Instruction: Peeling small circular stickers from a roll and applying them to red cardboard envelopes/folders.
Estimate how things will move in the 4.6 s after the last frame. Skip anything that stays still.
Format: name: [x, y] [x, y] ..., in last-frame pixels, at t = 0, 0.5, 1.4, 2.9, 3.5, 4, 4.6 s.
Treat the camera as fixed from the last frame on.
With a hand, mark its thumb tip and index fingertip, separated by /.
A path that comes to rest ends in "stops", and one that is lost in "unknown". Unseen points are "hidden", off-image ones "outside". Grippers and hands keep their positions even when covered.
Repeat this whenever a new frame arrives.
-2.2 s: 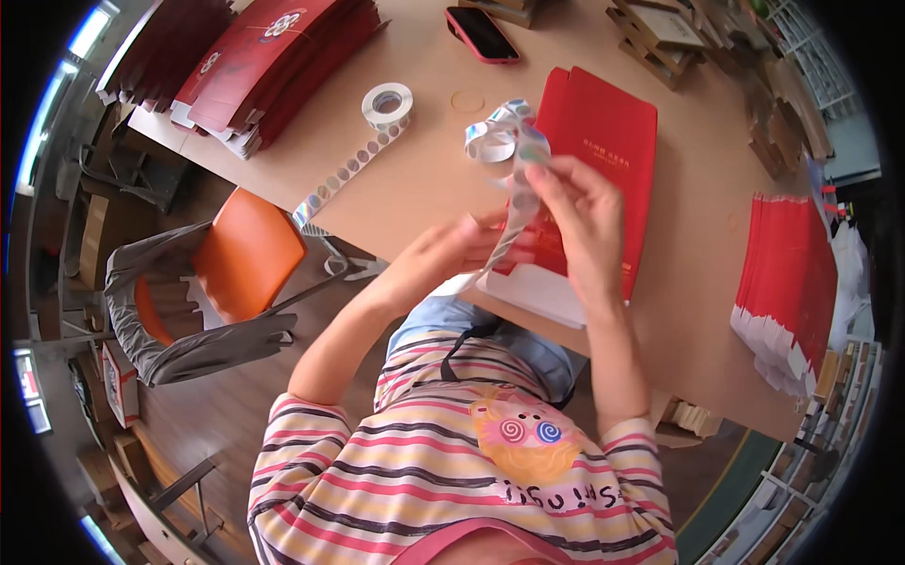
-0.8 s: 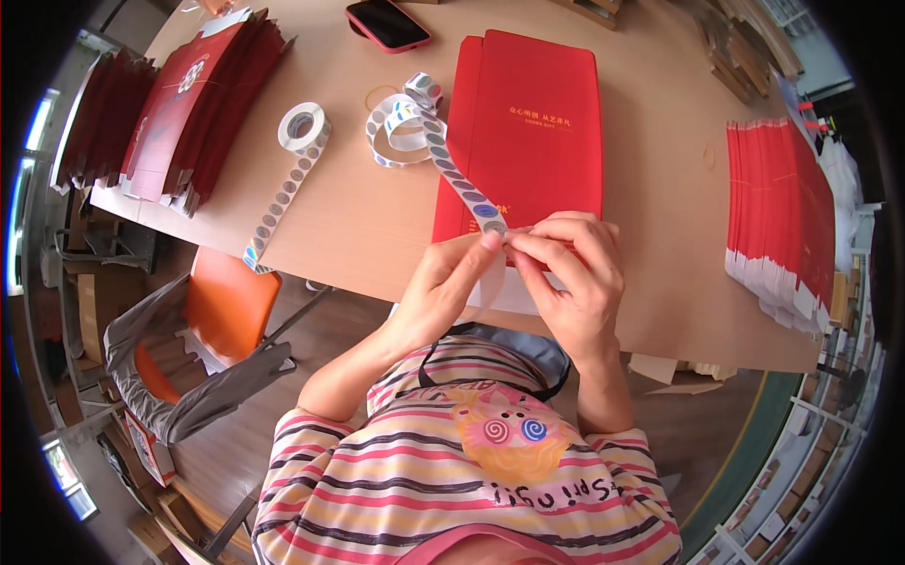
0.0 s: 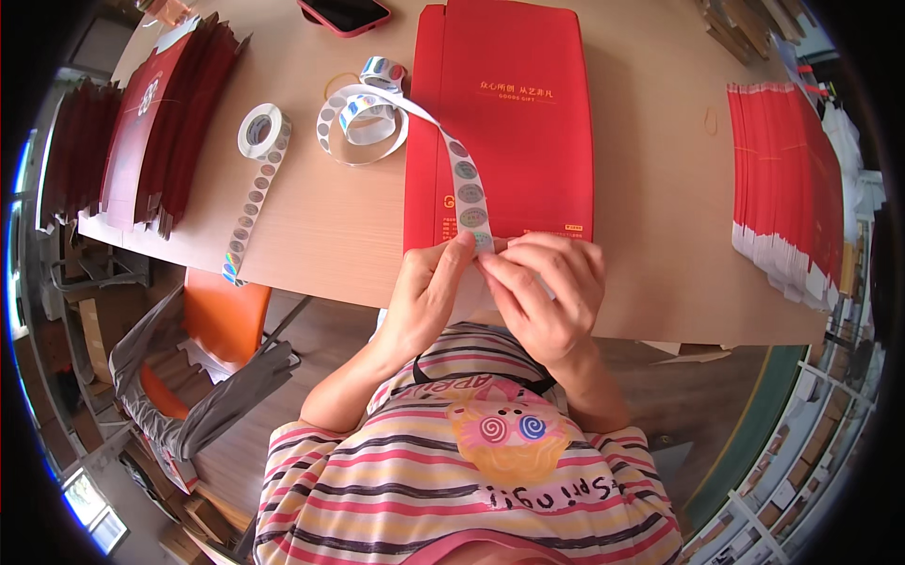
curled strip of holographic stickers: [450, 144] [467, 144] [461, 143] [432, 131] [446, 135] [460, 146] [465, 134]
flat red cardboard box: [506, 134] [506, 134] [506, 134] [515, 139] [648, 168] stops
round holographic sticker: [481, 242] [483, 243] [483, 243] [583, 208] [687, 233] [677, 231] [677, 231]
round holographic sticker: [474, 218] [482, 221] [478, 218] [449, 194] [476, 210] [497, 222] [509, 262]
left hand: [466, 233]/[498, 246] [468, 236]/[498, 255] [464, 233]/[502, 247] [435, 208]/[489, 210] [462, 217]/[500, 210] [478, 226]/[506, 252] [476, 218]/[512, 244]
right hand: [494, 264]/[493, 255] [498, 272]/[498, 258] [503, 266]/[502, 260] [587, 215]/[601, 228] [700, 231]/[709, 217] [515, 246]/[511, 234] [536, 253]/[543, 252]

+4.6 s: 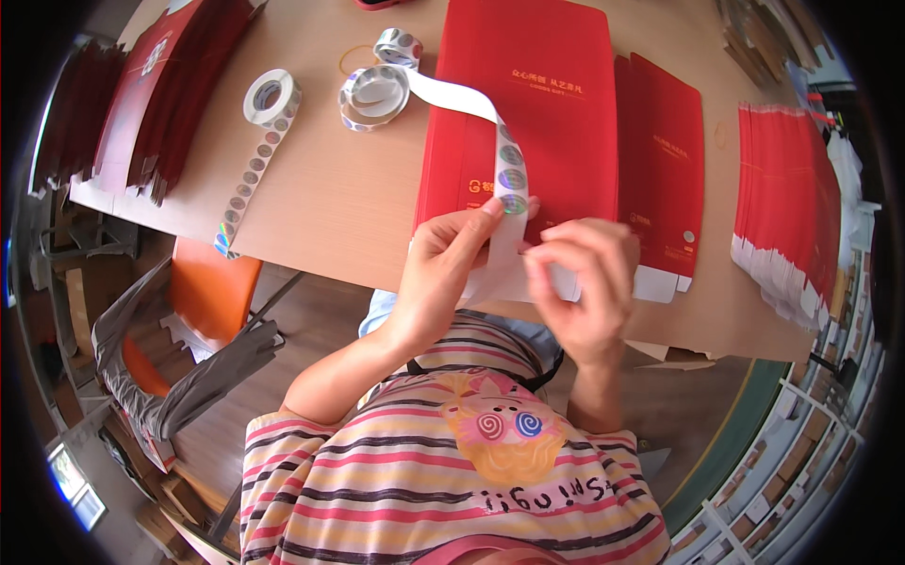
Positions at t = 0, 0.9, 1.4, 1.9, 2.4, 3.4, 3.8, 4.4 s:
curled strip of holographic stickers: [488, 116] [492, 125] [494, 133] [482, 122] [476, 129] [480, 136] [487, 122] [487, 111]
flat red cardboard box: [534, 130] [534, 130] [534, 130] [669, 163] stops
round holographic sticker: [526, 249] [589, 210] [596, 205] [724, 237] [693, 222] stops
round holographic sticker: [512, 203] [513, 209] [511, 216] [503, 217] [511, 213] [511, 216] [534, 189] [523, 170]
left hand: [492, 201]/[526, 232] [487, 205]/[523, 217] [487, 214]/[514, 226] [485, 203]/[515, 211] [497, 214]/[517, 229] [497, 207]/[507, 229] [528, 182]/[510, 204] [528, 167]/[512, 196]
right hand: [551, 243]/[560, 242] [595, 211]/[609, 206] [600, 194]/[617, 212] [734, 218]/[732, 211] [523, 233]/[527, 224] [525, 232]/[520, 222] [540, 214]/[537, 203] [533, 199]/[541, 186]

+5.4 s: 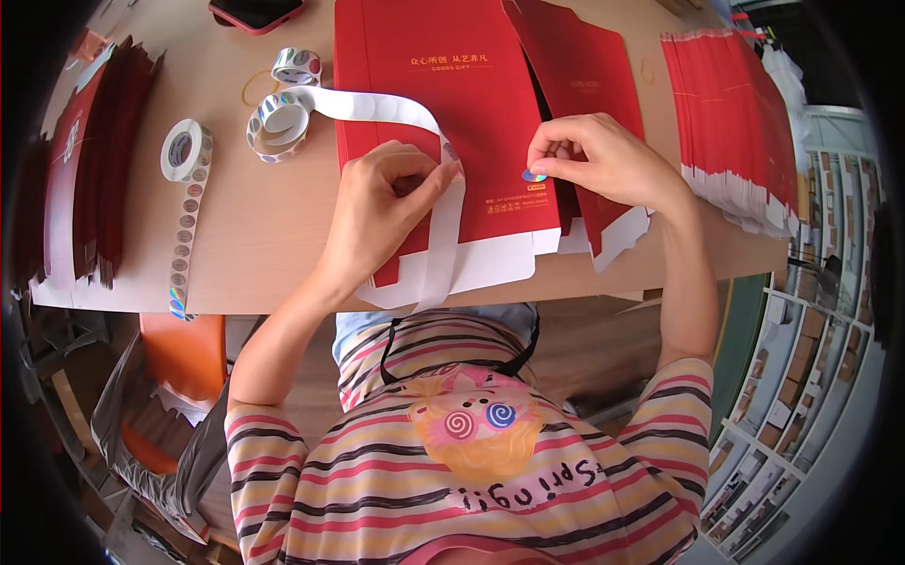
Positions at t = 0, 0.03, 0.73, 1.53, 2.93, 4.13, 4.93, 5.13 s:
curled strip of holographic stickers: [413, 116] [412, 116] [405, 111] [385, 91] [386, 110] [381, 111] stops
flat red cardboard box: [450, 124] [450, 124] [450, 124] [473, 103] [629, 136] [629, 136] hidden hidden
round holographic sticker: [534, 175] [534, 176] [528, 170] [538, 168] [660, 210] [660, 210] hidden hidden
round holographic sticker: hidden hidden hidden [430, 142] [446, 221] [535, 163] [682, 206] [682, 206]
left hand: [450, 171]/[433, 184] [451, 171]/[431, 186] [445, 178]/[430, 184] [415, 158]/[425, 173] [431, 171]/[428, 221] [420, 175]/[439, 177] [414, 167]/[450, 180] [427, 177]/[450, 208]
right hand: [538, 167]/[543, 166] [538, 168]/[543, 167] [533, 169]/[544, 175] [524, 148]/[545, 152] [464, 213]/[468, 210] [537, 148]/[548, 158] [500, 193]/[513, 175] [449, 200]/[455, 185]

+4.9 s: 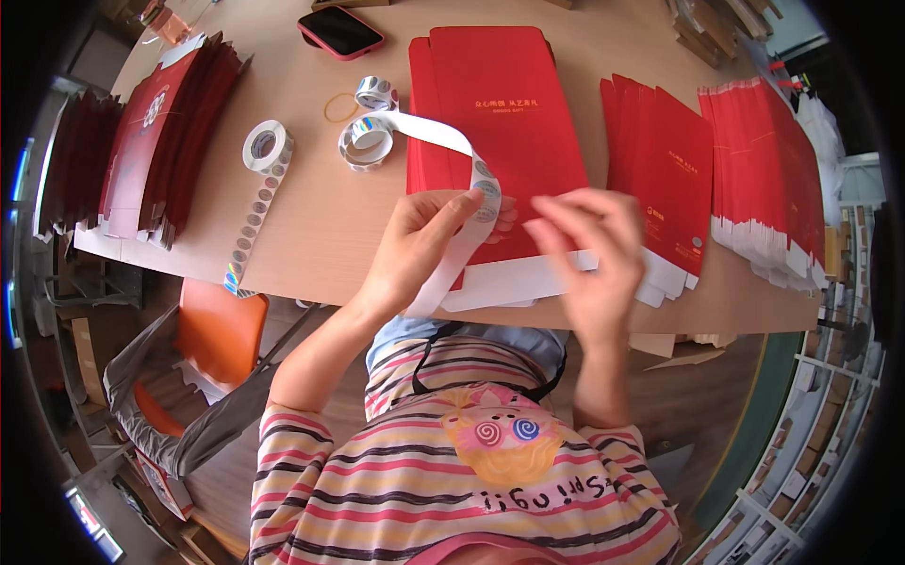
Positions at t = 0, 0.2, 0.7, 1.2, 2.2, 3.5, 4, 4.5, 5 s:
curled strip of holographic stickers: [452, 140] [449, 140] [444, 134] [452, 156] [446, 136] [458, 154] [460, 141] [463, 154] [464, 154]
round holographic sticker: [485, 212] [494, 202] [480, 233] [583, 202] [580, 202] [682, 238] stops
round holographic sticker: hidden hidden hidden hidden [464, 204] [498, 211] [499, 237] [583, 197] [580, 198]
left hand: [476, 188]/[503, 207] [485, 199]/[500, 229] [466, 189]/[492, 219] [483, 219]/[484, 223] [454, 199]/[481, 190] [502, 222]/[514, 249] [491, 197]/[506, 238] [487, 212]/[506, 220] [490, 210]/[507, 219]
right hand: [542, 221]/[554, 207] [500, 222]/[506, 208] [494, 241]/[503, 235] [587, 197]/[595, 200] [584, 188]/[590, 193] [518, 237]/[518, 221] [509, 245]/[515, 236] [585, 195]/[593, 195] [579, 197]/[592, 197]

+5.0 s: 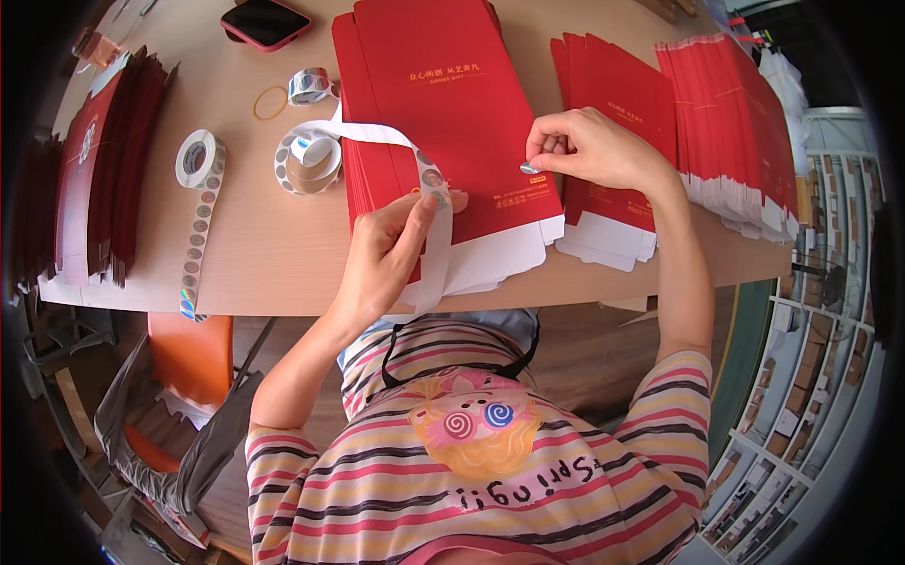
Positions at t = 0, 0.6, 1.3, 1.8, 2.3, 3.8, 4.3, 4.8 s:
curled strip of holographic stickers: [396, 137] [392, 128] [386, 131] [384, 132] [392, 143] [362, 139] [382, 141] [381, 151]
flat red cardboard box: hidden hidden [440, 130] [440, 130] [440, 130] [513, 128] [624, 144] [624, 144]
round holographic sticker: [530, 168] [530, 168] [662, 209] [662, 209] hidden hidden hidden hidden
round holographic sticker: hidden hidden [427, 199] [427, 197] [548, 155] [604, 165] [646, 202] [646, 202]
round holographic sticker: hidden hidden hidden hidden hidden hidden [427, 200] [426, 224]
left hand: [431, 195]/[454, 199] [416, 188]/[447, 188] [412, 190]/[434, 197] [420, 186]/[429, 214] [428, 203]/[428, 212] [376, 196]/[394, 195] [421, 206]/[434, 211] [418, 191]/[420, 218]
right hand: [530, 165]/[544, 163] [532, 156]/[542, 164] [521, 199]/[528, 181] [442, 210]/[446, 202] [555, 148]/[557, 147] [613, 147]/[604, 141] [457, 207]/[457, 197] [453, 229]/[444, 224]

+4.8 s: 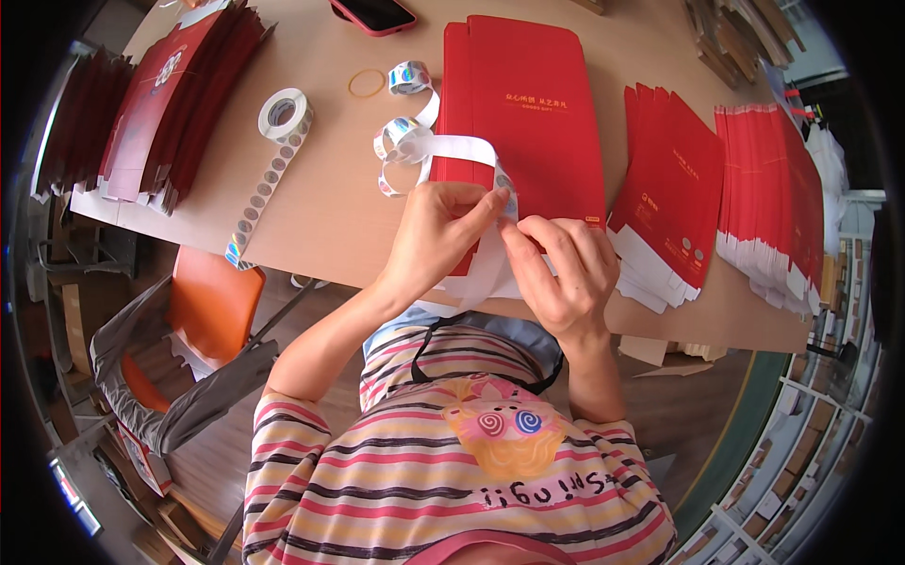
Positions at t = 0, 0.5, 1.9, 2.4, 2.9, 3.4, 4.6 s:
curled strip of holographic stickers: [474, 150] [467, 155] [464, 144] [473, 148] [455, 154] stops
flat red cardboard box: [529, 148] [529, 148] [559, 157] [674, 190] stops
round holographic sticker: [506, 220] [594, 202] [618, 209] [697, 244] [697, 244] [697, 244] hidden
round holographic sticker: hidden hidden hidden [498, 202] [476, 204] [486, 238] [584, 196]
left hand: [498, 193]/[491, 219] [493, 204]/[490, 217] [465, 187]/[488, 179] [487, 207]/[502, 201] [469, 192]/[464, 236] [478, 188]/[463, 243] [477, 203]/[485, 223]
right hand: [524, 233]/[519, 226] [597, 197]/[600, 202] [629, 192]/[622, 188] [531, 209]/[540, 187] [495, 242]/[490, 225] [494, 241]/[497, 233] [602, 179]/[611, 180]

